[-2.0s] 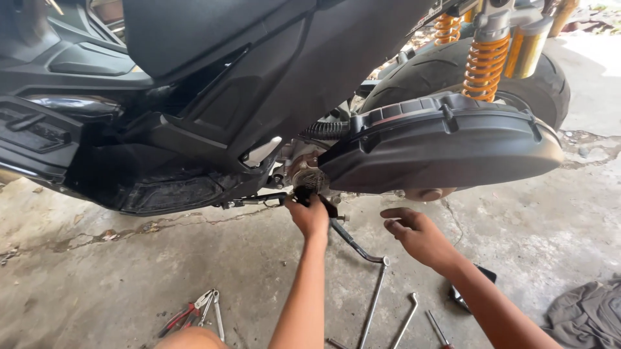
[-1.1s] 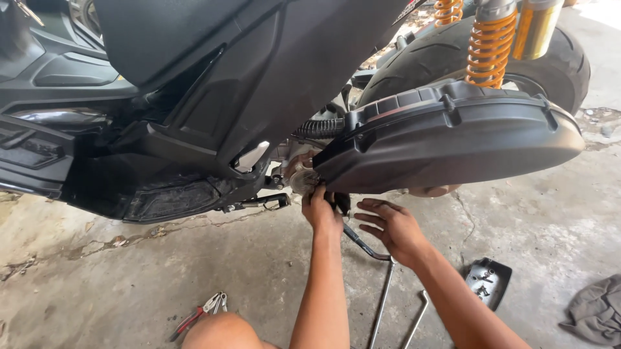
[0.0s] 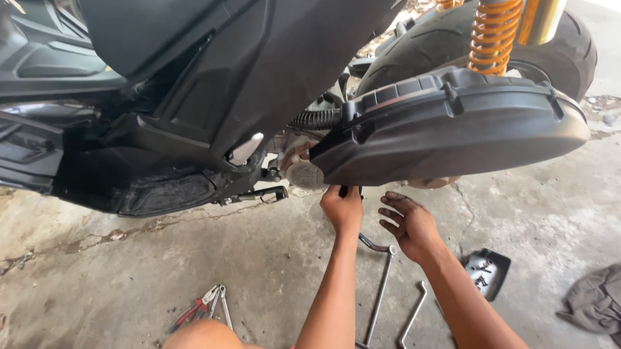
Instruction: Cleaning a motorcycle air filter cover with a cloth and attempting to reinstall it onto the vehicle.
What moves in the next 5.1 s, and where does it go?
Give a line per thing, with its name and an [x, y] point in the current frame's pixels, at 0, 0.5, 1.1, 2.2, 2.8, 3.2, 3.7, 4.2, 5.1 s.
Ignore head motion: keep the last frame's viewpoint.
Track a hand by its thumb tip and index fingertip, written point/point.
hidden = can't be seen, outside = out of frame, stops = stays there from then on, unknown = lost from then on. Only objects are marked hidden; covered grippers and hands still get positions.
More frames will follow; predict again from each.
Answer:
black cleaning cloth: [348, 192] [337, 187] [427, 193] [393, 196] [372, 191] [359, 195] [314, 198] [273, 177] [295, 146]
left hand: [350, 179]/[353, 176] [353, 177]/[351, 176] [366, 194]/[362, 195] [382, 193]/[386, 200] [352, 183]/[365, 175] [340, 181]/[351, 167] [299, 191]/[305, 189] [278, 169]/[271, 174] [294, 148]/[295, 139]
right hand: [394, 200]/[388, 193] [401, 200]/[397, 192] [421, 184]/[438, 183] [387, 206]/[395, 198] [430, 213]/[423, 198] [443, 215]/[437, 202] [435, 215]/[428, 207] [432, 211]/[426, 204] [428, 213]/[421, 207]

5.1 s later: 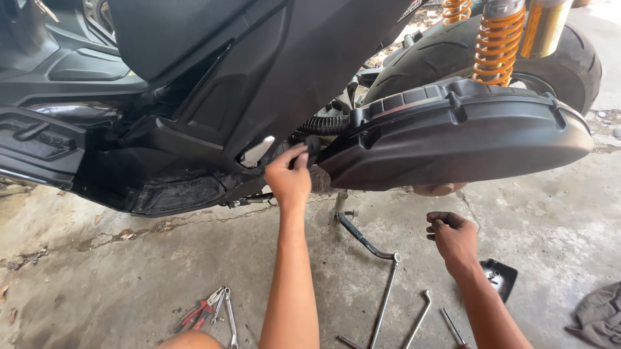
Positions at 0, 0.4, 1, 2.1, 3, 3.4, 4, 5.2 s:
black cleaning cloth: [307, 153] [319, 136] [318, 173] [354, 240] [403, 240] [399, 245] [406, 244] [396, 240]
left hand: [306, 156]/[307, 147] [324, 147]/[322, 143] [320, 168]/[320, 172] [362, 236]/[360, 220] [405, 232]/[404, 226] [399, 235]/[399, 235] [408, 235]/[408, 236] [397, 231]/[398, 229]
right hand: [436, 223]/[428, 217] [438, 226]/[431, 221] [434, 227]/[426, 221] [449, 232]/[442, 226] [506, 266]/[504, 259] [496, 300]/[495, 307] [494, 267]/[492, 274] [517, 166]/[511, 164]

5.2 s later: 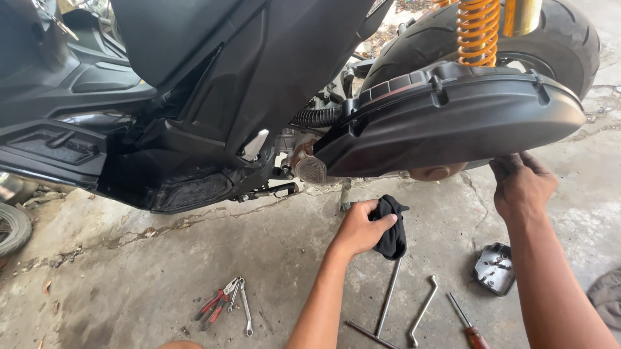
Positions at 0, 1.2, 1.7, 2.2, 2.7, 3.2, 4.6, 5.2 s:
black cleaning cloth: [390, 228] [356, 193] [368, 192] [362, 193] [348, 192] [341, 193] [380, 196] [393, 199]
left hand: [390, 219]/[392, 217] [343, 169]/[338, 155] [350, 157]/[350, 153] [339, 154]/[341, 150] [320, 158]/[324, 154] [317, 164]/[319, 160] [369, 174]/[370, 167] [389, 171]/[380, 158]
right hand: [513, 146]/[508, 145] [380, 178]/[380, 175] [380, 173]/[372, 169] [373, 176]/[367, 177] [371, 177]/[369, 177] [370, 178]/[371, 172] [412, 168]/[409, 165] [400, 158]/[395, 159]

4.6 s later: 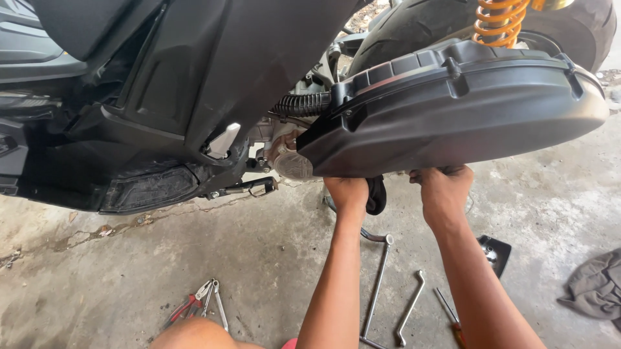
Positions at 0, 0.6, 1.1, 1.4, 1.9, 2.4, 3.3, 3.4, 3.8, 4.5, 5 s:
black cleaning cloth: [376, 195] [391, 199] [397, 188] [393, 189] [393, 189] [390, 189] [384, 189] [384, 190] [382, 188] [384, 191] [403, 189]
left hand: [364, 170]/[365, 163] [387, 169]/[378, 153] [393, 156]/[380, 143] [390, 155]/[376, 141] [385, 152]/[368, 139] [379, 151]/[359, 140] [372, 149]/[348, 142] [372, 150]/[347, 143] [371, 147]/[343, 140] [367, 146]/[337, 143] [385, 143]/[353, 142]
right hand: [414, 166]/[411, 163] [401, 154]/[396, 155] [405, 160]/[400, 163] [410, 160]/[403, 165] [406, 158]/[399, 160] [404, 154]/[397, 155] [400, 153]/[392, 154] [398, 151]/[390, 151] [405, 155]/[396, 155] [412, 155]/[403, 155] [426, 159]/[417, 158]

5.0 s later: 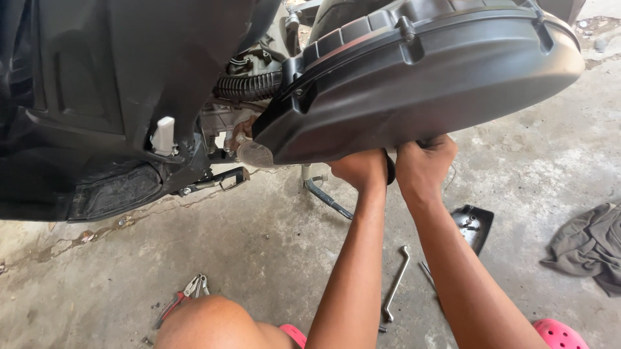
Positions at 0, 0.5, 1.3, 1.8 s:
right hand: [409, 136]/[398, 136] [419, 138]/[410, 138] [435, 122]/[430, 122] [466, 116]/[461, 109]

